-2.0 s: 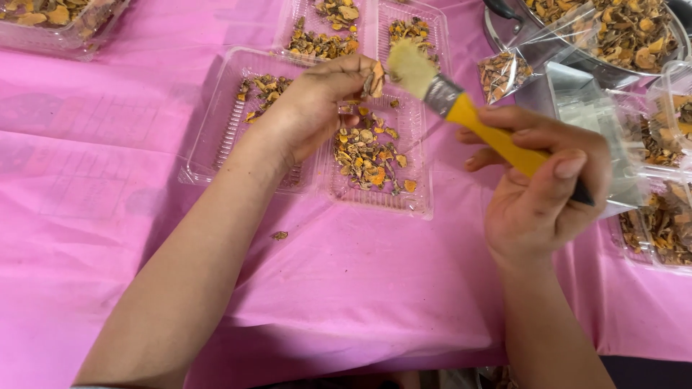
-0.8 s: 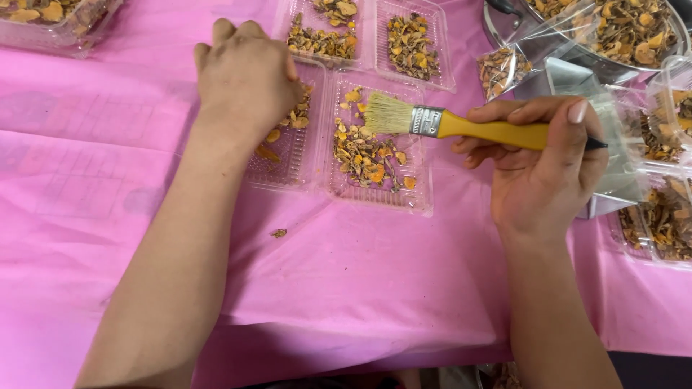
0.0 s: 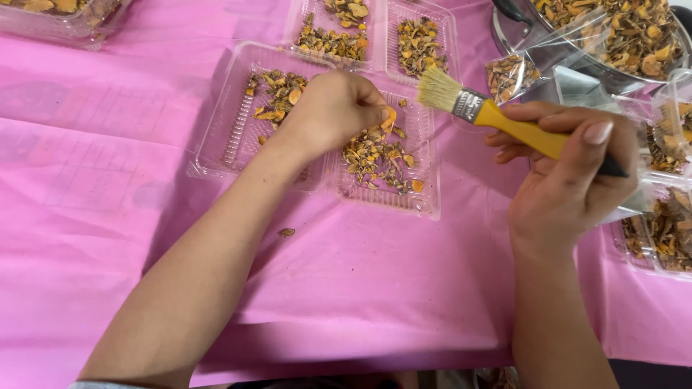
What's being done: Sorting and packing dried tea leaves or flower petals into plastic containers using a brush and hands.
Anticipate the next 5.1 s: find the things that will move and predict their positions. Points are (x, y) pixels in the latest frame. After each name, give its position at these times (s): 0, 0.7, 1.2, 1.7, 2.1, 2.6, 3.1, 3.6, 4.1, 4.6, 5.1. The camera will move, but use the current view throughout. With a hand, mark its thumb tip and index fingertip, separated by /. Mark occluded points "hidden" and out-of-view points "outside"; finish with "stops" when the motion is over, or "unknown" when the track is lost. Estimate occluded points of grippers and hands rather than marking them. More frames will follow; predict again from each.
yellow-handled brush: (510, 124) (486, 141) (478, 130) (478, 146) (509, 130) (471, 144) (487, 139) (485, 142) (454, 152) (469, 156) (466, 148)
round orange dried slice: (387, 118) (382, 81) (383, 79) (382, 79) (391, 85) (384, 75) hidden hidden hidden hidden hidden
left hand: (389, 116)/(384, 128) (378, 78)/(380, 90) (384, 81)/(382, 94) (379, 74)/(381, 85) (390, 80)/(394, 87) (382, 75)/(386, 83) (371, 139)/(362, 97) (344, 145)/(348, 153) (366, 112)/(371, 121) (368, 105)/(358, 116) (308, 92)/(312, 94)
right hand: (597, 126)/(551, 126) (568, 144)/(521, 143) (551, 148)/(516, 138) (554, 155)/(509, 150) (611, 144)/(559, 140) (541, 141)/(497, 146) (557, 131)/(512, 140) (555, 134)/(511, 141) (497, 146)/(468, 148) (522, 157)/(488, 157) (502, 143)/(479, 144)

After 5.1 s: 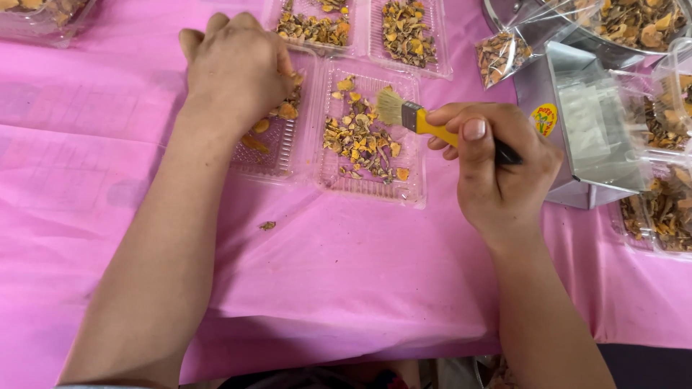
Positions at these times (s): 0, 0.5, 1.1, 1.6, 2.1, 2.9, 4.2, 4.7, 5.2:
yellow-handled brush: (441, 131) (435, 134) (433, 125) (438, 140) (460, 106) (448, 132) (468, 116) (470, 127) (449, 115)
left hand: (286, 81)/(290, 83) (317, 147)/(327, 156) (363, 74)/(361, 97) (363, 64)/(371, 77) (367, 64)/(372, 83) (274, 73)/(290, 60) (369, 80)/(374, 88) (369, 79)/(374, 96) (357, 77)/(371, 91)
right hand: (475, 122)/(456, 125) (466, 125)/(448, 126) (487, 136)/(462, 128) (499, 131)/(463, 140) (545, 142)/(512, 123) (501, 124)/(472, 128) (535, 124)/(504, 117) (557, 127)/(509, 130) (514, 137)/(483, 120)

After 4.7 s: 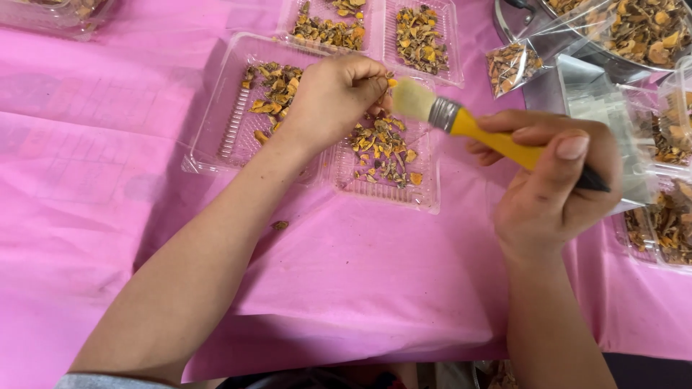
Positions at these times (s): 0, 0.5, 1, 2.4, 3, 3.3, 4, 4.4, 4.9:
yellow-handled brush: (489, 135) (469, 123) (473, 123) (485, 113) (442, 111) (415, 134) (469, 115) (465, 131) (463, 130)
pale orange dried slice: hidden hidden hidden hidden hidden hidden (381, 114) (375, 87) (374, 65)
left hand: (384, 83)/(388, 100) (372, 81)/(387, 95) (296, 98)/(305, 104) (383, 70)/(392, 87) (351, 127)/(341, 134) (370, 160)/(349, 145) (364, 110)/(363, 134) (370, 82)/(370, 95) (373, 70)/(392, 65)
right hand: (578, 139)/(526, 139) (536, 147)/(502, 129) (532, 118)/(498, 120) (560, 149)/(528, 123) (454, 115)/(444, 111) (441, 125)/(423, 129) (519, 117)/(492, 112) (524, 140)/(492, 138) (541, 154)/(502, 139)

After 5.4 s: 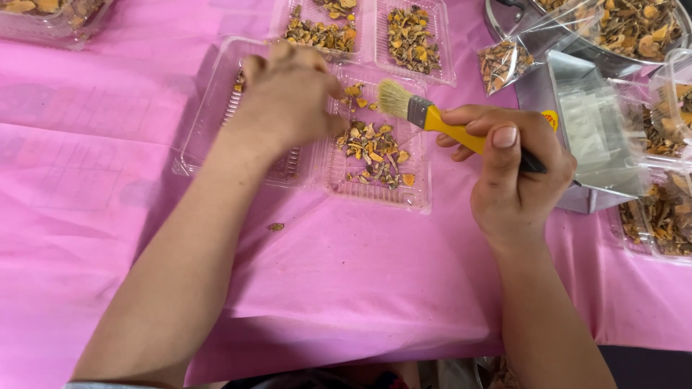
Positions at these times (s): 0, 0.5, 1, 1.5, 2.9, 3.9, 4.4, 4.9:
yellow-handled brush: (454, 130) (457, 126) (441, 147) (457, 117) (460, 122) (454, 123) (431, 127) (437, 125)
small tan dried piece: hidden hidden hidden hidden (374, 107) (372, 95) (368, 94) hidden
left hand: (351, 132)/(347, 100) (366, 132)/(358, 137) (369, 84)/(350, 104) (369, 76)/(361, 93) (373, 113)/(353, 126) (366, 101)/(369, 96) (354, 98)/(362, 81) (366, 117)/(350, 107)
right hand: (510, 126)/(477, 132) (508, 124)/(479, 126) (484, 130)/(458, 141) (526, 141)/(493, 124) (504, 121)/(481, 119) (514, 132)/(483, 128) (474, 172)/(455, 147) (466, 125)/(452, 128)

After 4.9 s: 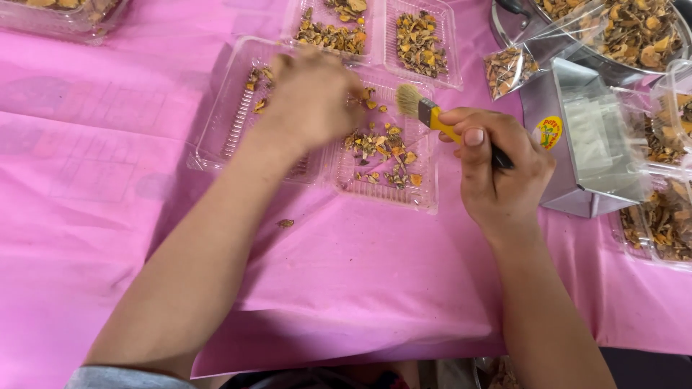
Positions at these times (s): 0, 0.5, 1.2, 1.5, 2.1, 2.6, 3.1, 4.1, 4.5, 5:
yellow-handled brush: (447, 128) (450, 127) (474, 115) (460, 134) (445, 120) (446, 131) (464, 119) (469, 119) (444, 139) (463, 138)
small yellow dried slice: hidden hidden hidden hidden hidden hidden (386, 94) (383, 87) (385, 76) (387, 60)
left hand: (375, 118)/(359, 109) (375, 131)/(365, 149) (374, 65)/(342, 88) (373, 74)/(349, 95) (298, 92)/(296, 89) (372, 153)/(362, 150) (383, 97)/(374, 118) (372, 90)/(359, 106) (358, 90)/(361, 103) (385, 66)/(393, 57)
right hand: (476, 128)/(461, 131) (482, 128)/(465, 129) (548, 137)/(513, 125) (524, 136)/(488, 140) (460, 118)/(452, 119) (479, 119)/(461, 131) (526, 128)/(496, 123) (531, 136)/(500, 126) (483, 139)/(461, 138) (527, 134)/(489, 138)

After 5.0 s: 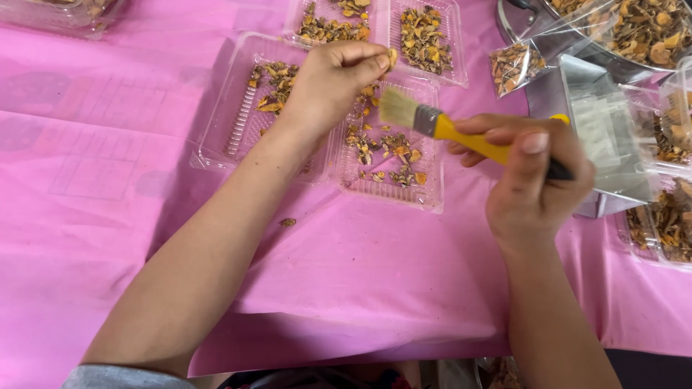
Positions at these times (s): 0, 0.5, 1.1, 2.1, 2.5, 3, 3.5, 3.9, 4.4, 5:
yellow-handled brush: (468, 138) (438, 96) (456, 108) (462, 130) (471, 128) (480, 127) (455, 138) (480, 140) (488, 110) (463, 119)
left hand: (389, 63)/(396, 54) (322, 53)/(315, 78) (354, 120)/(344, 109) (370, 159)/(359, 156) (354, 130)/(356, 143) (382, 76)/(375, 97) (366, 85)/(380, 101) (382, 63)/(372, 81) (385, 64)/(393, 69) (289, 93)/(317, 78)
right hand: (535, 135)/(495, 138) (454, 124)/(441, 114) (483, 105)/(466, 110) (493, 114)/(465, 119) (506, 113)/(481, 127) (549, 132)/(507, 135) (507, 137)/(479, 142) (567, 137)/(508, 143) (575, 134)/(530, 125) (481, 109)/(464, 114)

